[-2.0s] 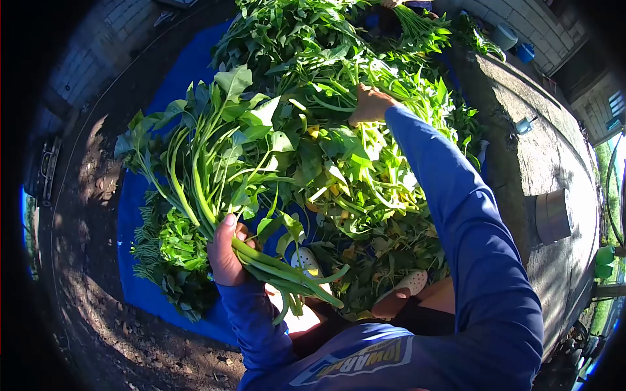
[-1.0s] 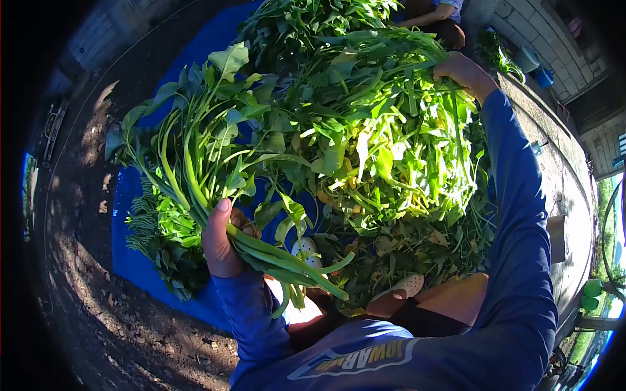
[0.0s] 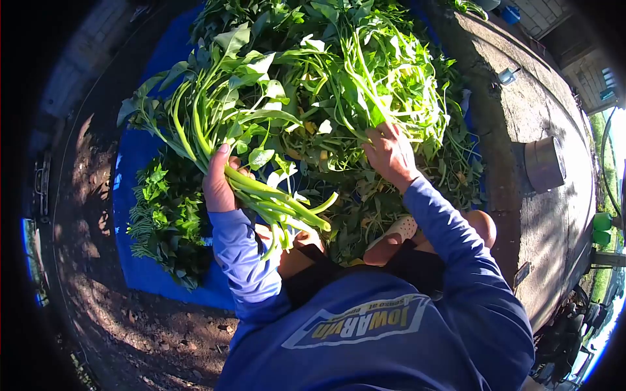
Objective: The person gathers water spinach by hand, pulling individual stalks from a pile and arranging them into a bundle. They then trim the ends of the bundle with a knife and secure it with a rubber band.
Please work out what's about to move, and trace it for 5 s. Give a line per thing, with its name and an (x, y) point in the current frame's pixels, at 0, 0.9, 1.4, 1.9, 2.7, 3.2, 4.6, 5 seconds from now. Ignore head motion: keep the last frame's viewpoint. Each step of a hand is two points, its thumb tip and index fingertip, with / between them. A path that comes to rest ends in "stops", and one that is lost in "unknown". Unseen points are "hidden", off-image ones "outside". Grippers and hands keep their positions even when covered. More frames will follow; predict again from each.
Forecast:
bundle of water spinach: (210, 137) (282, 129) (302, 127) (307, 108) (409, 149) (417, 193) (295, 110) (290, 107)
water spinach stalk: (364, 78) (451, 54) (372, 60) hidden hidden hidden hidden hidden
water spinach stalk: hidden hidden hidden hidden hidden hidden (377, 72) (368, 50)
left hand: (222, 144)/(227, 152) (303, 149)/(302, 148) (329, 148)/(326, 150) (322, 152)/(304, 155) (363, 162)/(385, 117) (364, 208)/(395, 157) (318, 132)/(311, 125) (311, 136)/(307, 126)
right hand: (370, 143)/(371, 136) (484, 102)/(477, 88) (390, 159)/(389, 143) (390, 180)/(387, 151) (451, 144)/(447, 114) (413, 151)/(402, 125) (403, 79)/(403, 77) (373, 68)/(375, 71)

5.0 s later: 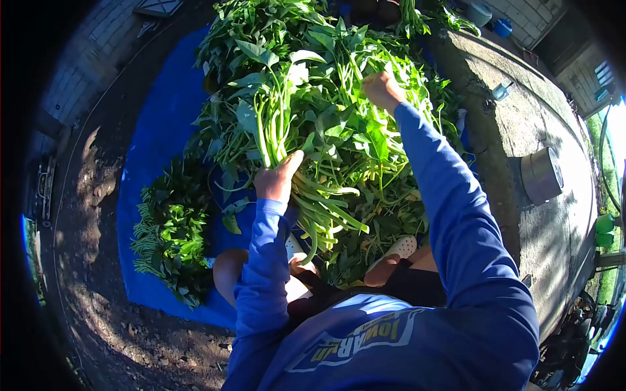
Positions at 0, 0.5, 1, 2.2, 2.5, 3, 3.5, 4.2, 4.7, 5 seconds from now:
bundle of water spinach: (276, 132) (279, 131) (292, 134) (284, 153) (272, 151) (270, 144) (262, 140) (273, 144) (264, 134) (249, 144)
water spinach stalk: (357, 68) (399, 41) (307, 130) hidden hidden hidden hidden hidden hidden hidden
left hand: (297, 161)/(294, 151) (297, 160)/(294, 161) (304, 147)/(310, 150) (297, 174)/(298, 167) (289, 167)/(290, 162) (287, 164)/(283, 153) (279, 158)/(271, 148) (292, 156)/(274, 143) (270, 151)/(267, 150) (254, 150)/(257, 157)
right hand: (363, 87)/(366, 90) (416, 67)/(408, 57) (328, 174)/(329, 160) (310, 212)/(306, 198) (372, 205)/(367, 200) (361, 242)/(358, 228) (425, 201)/(427, 184) (351, 261)/(357, 262) (341, 232)/(327, 217) (355, 262)/(356, 255)

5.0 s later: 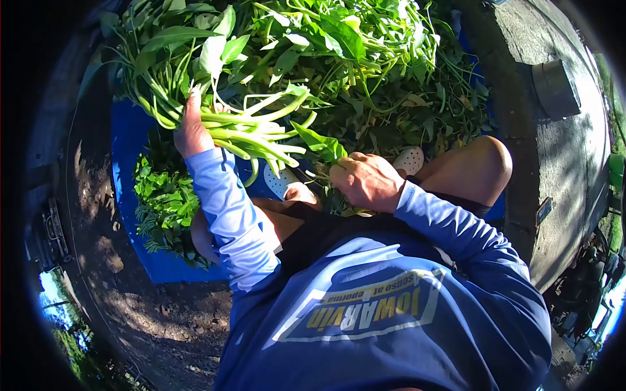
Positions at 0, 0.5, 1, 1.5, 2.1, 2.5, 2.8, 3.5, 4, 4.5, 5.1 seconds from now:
bundle of water spinach: (186, 86) (196, 83) (226, 69) (242, 61) (186, 80) (197, 74) (202, 74) (230, 81) (231, 82) (210, 92) (190, 87)
water spinach stalk: hidden (364, 71) outside (256, 50) hidden hidden hidden hidden hidden hidden hidden
water spinach stalk: hidden hidden hidden hidden outside outside hidden (243, 71) hidden hidden hidden
left hand: (192, 91)/(201, 96) (207, 88)/(210, 88) (249, 91)/(251, 98) (263, 81)/(247, 77) (214, 91)/(205, 89) (224, 86)/(216, 87) (228, 83)/(218, 83) (255, 92)/(249, 94) (261, 108)/(263, 100) (234, 107)/(236, 89) (218, 92)/(207, 81)
right hand: (343, 187)/(343, 178) (374, 113)/(375, 110) (477, 81)/(459, 47) (276, 108)/(272, 96) (288, 8)/(298, 10) outside unknown

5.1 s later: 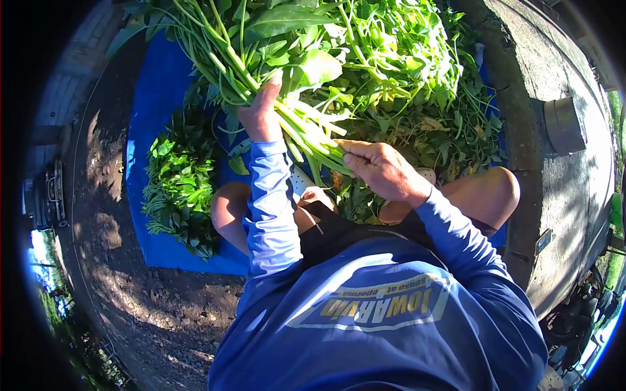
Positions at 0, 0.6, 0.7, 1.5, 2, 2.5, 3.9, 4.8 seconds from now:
bundle of water spinach: (249, 68) (209, 81) (213, 81) (284, 68) (253, 67) (272, 60) (281, 64) (272, 74)
water spinach stalk: (352, 41) (352, 41) (355, 41) (386, 13) outside outside hidden hidden
left hand: (276, 80)/(265, 68) (228, 89)/(233, 86) (236, 88)/(241, 85) (310, 89)/(307, 103) (280, 90)/(270, 91) (304, 79)/(287, 73) (317, 93)/(301, 79) (296, 85)/(287, 78)
right hand: (348, 158)/(340, 144) (378, 125)/(380, 110) (383, 88)/(385, 79) (420, 42)/(412, 37) (409, 57)/(407, 46) (373, 82)/(372, 67) (301, 82)/(310, 82) (362, 177)/(363, 168)

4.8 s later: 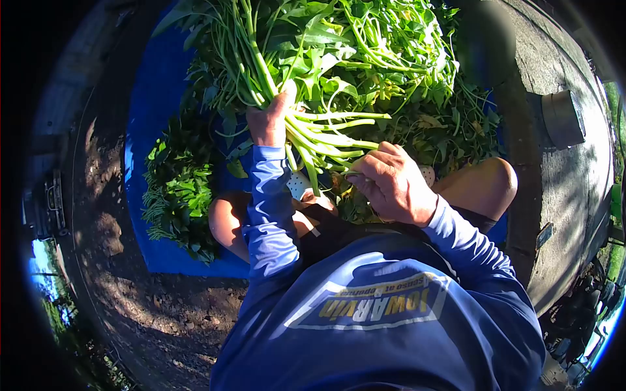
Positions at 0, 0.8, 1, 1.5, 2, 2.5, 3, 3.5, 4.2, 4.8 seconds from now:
bundle of water spinach: (264, 78) (264, 76) (268, 75) (247, 75) (244, 70) (257, 70) (282, 85) (279, 84) (292, 72) (266, 86)
water spinach stalk: hidden hidden hidden (356, 29) outside outside (297, 86) hidden hidden hidden
left hand: (289, 89)/(280, 82) (285, 92)/(283, 83) (288, 97)/(282, 87) (271, 96)/(266, 90) (273, 91)/(263, 85) (292, 88)/(281, 81) (306, 93)/(281, 82) (293, 99)/(296, 97) (315, 118)/(306, 99) (285, 99)/(282, 89)
right hand: (358, 180)/(359, 171) (359, 122)/(354, 111) (352, 133)/(350, 128) (376, 55)/(379, 54) outside (377, 31)/(371, 7) (343, 143)/(336, 127) (368, 76)/(363, 67) (325, 62)/(324, 35) (376, 114)/(372, 101)

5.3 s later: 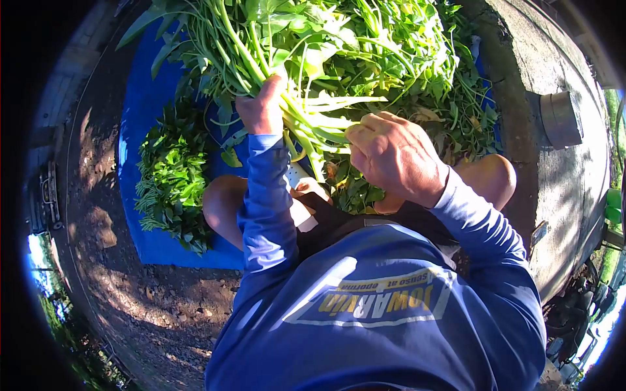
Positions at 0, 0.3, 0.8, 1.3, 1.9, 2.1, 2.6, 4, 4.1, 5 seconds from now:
bundle of water spinach: (252, 66) (246, 69) (196, 77) (197, 82) (234, 66) (248, 64) (256, 62) (299, 75) (298, 75) (267, 72)
water spinach stalk: hidden hidden (375, 25) (439, 38) hidden hidden hidden (307, 73) hidden hidden
left hand: (278, 74)/(263, 63) (274, 81)/(263, 71) (218, 83)/(209, 80) (218, 91)/(218, 88) (257, 82)/(254, 76) (268, 84)/(265, 76) (275, 80)/(278, 77) (326, 99)/(319, 90) (324, 102)/(318, 95) (292, 100)/(286, 90)
right hand: (361, 150)/(362, 143) (343, 150)/(350, 155) (381, 44)/(382, 38) outside unknown

